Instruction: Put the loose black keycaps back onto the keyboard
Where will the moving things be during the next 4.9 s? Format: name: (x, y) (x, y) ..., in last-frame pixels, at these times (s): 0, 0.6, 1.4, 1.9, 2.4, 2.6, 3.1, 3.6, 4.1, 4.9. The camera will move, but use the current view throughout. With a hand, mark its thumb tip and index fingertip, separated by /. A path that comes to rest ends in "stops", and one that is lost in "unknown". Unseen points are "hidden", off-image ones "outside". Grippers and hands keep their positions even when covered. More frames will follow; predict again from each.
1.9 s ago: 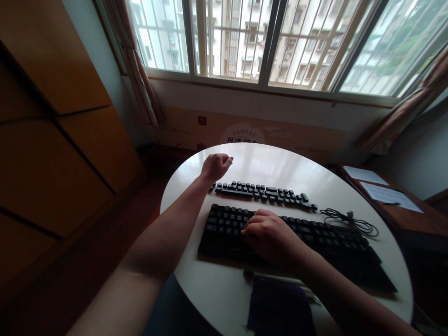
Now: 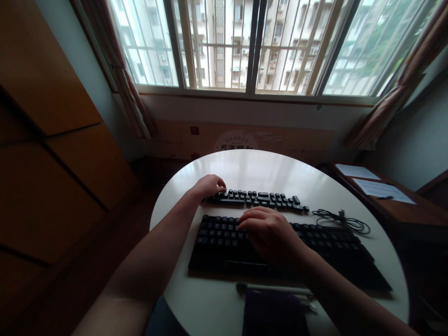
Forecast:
small black keycap: (223, 192) (242, 183) (257, 196) (251, 216) (244, 238) (244, 240) (244, 248) (244, 245) (244, 243) hidden
left hand: (224, 190)/(225, 190) (240, 187)/(243, 183) (258, 204)/(254, 195) (243, 177)/(238, 183) (226, 169)/(223, 175) stops
right hand: (248, 228)/(238, 233) (264, 205)/(255, 201) (261, 203)/(261, 196) (255, 220)/(246, 217) (250, 244)/(241, 238) (251, 246)/(243, 241) (248, 249)/(247, 254) (245, 247)/(245, 251) (250, 246)/(242, 243) (267, 248)/(239, 248)

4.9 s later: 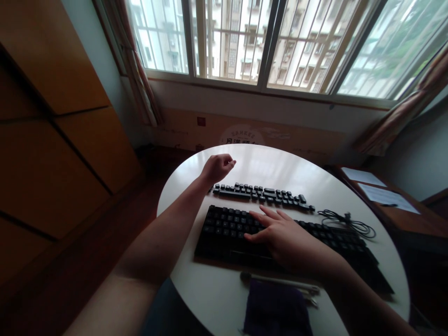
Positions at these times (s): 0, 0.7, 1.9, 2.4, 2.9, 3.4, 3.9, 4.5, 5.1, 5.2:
small black keycap: hidden hidden (235, 173) (267, 192) (269, 198) (259, 229) (255, 237) stops
left hand: (235, 162)/(231, 168) (235, 182)/(235, 184) (236, 173)/(238, 172) (270, 198)/(273, 182) (270, 196)/(276, 188) (241, 158)/(234, 162) (241, 159)/(233, 164) stops
right hand: (272, 242)/(243, 239) (268, 220)/(250, 217) (266, 217)/(249, 219) (272, 198)/(267, 191) (269, 204)/(264, 198) (268, 234)/(256, 233) (262, 242)/(258, 240) (262, 240)/(260, 244) stops

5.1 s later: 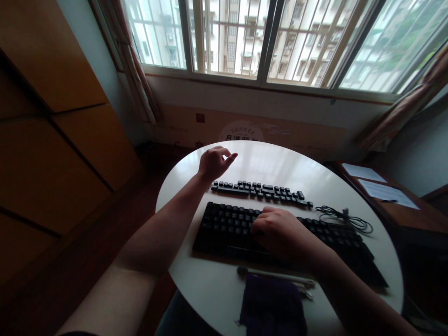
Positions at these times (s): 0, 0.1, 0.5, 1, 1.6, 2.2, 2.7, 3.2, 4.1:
left hand: (239, 154)/(229, 161) (239, 154)/(229, 160) (239, 153)/(230, 160) (239, 155)/(232, 162) (234, 154)/(230, 161) (234, 154)/(229, 161) (236, 156)/(231, 163) (236, 168)/(233, 173) (238, 173)/(231, 176)
right hand: (260, 238)/(257, 240) (260, 238)/(257, 240) (260, 238)/(256, 240) (260, 238)/(256, 240) (260, 233)/(250, 225) (260, 237)/(252, 234) (260, 241)/(261, 247) (266, 239)/(265, 245) (260, 236)/(265, 239)

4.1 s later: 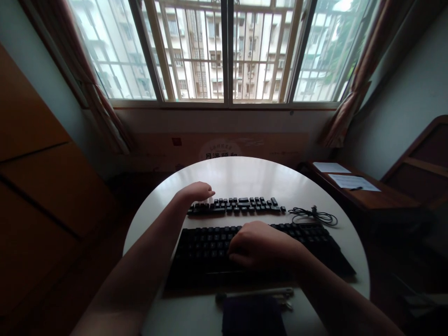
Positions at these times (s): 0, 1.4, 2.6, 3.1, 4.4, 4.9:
small black keycap: hidden (215, 201) (235, 210) (237, 220) (236, 254) (238, 254)
left hand: (214, 193)/(209, 198) (217, 199)/(215, 199) (234, 212)/(235, 212) (237, 222)/(238, 221) (220, 200)/(210, 203) (220, 197)/(210, 202)
right hand: (236, 257)/(242, 259) (230, 229)/(231, 231) (239, 217)/(236, 212) (240, 225)/(239, 223) (243, 256)/(241, 260) (242, 256)/(243, 256)

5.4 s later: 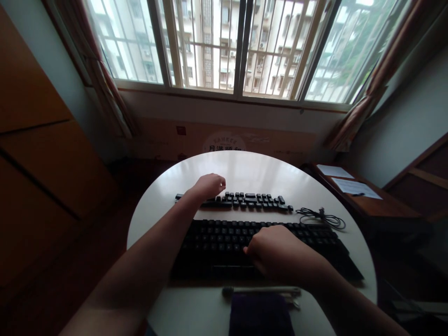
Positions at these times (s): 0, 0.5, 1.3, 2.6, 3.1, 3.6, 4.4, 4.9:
small black keycap: hidden (224, 197) (241, 192) (260, 238) (259, 246) (255, 244) (252, 245) hidden
left hand: (224, 187)/(223, 189) (228, 194)/(226, 194) (239, 193)/(241, 193) (236, 242)/(244, 222) (239, 248)/(244, 222) (233, 233)/(235, 220) (229, 220)/(223, 212) (232, 193)/(224, 192)
right hand: (254, 259)/(259, 267) (247, 226)/(243, 229) (259, 205)/(253, 200) (268, 244)/(259, 243) (266, 252)/(260, 249) (261, 251)/(256, 250) (257, 249)/(259, 252) (259, 249)/(258, 253)

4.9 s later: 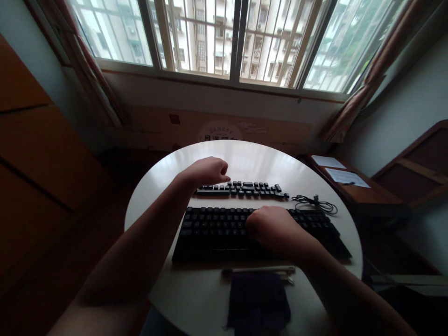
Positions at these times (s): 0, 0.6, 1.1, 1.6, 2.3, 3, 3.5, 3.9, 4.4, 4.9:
left hand: (229, 181)/(221, 180) (227, 177)/(231, 180) (223, 180)/(230, 184) (221, 182)/(230, 186) (220, 179)/(228, 180) (246, 184)/(257, 184) (254, 182)/(251, 180) (257, 185)/(249, 180) (257, 174)/(244, 179) (260, 190)/(246, 199)
right hand: (256, 233)/(255, 237) (249, 214)/(246, 216) (251, 192)/(249, 194) (264, 177)/(262, 182) (263, 177)/(262, 184) (258, 185)/(253, 176) (256, 185)/(252, 178) (254, 188)/(252, 180) (255, 194)/(252, 189) (254, 194)/(252, 190)

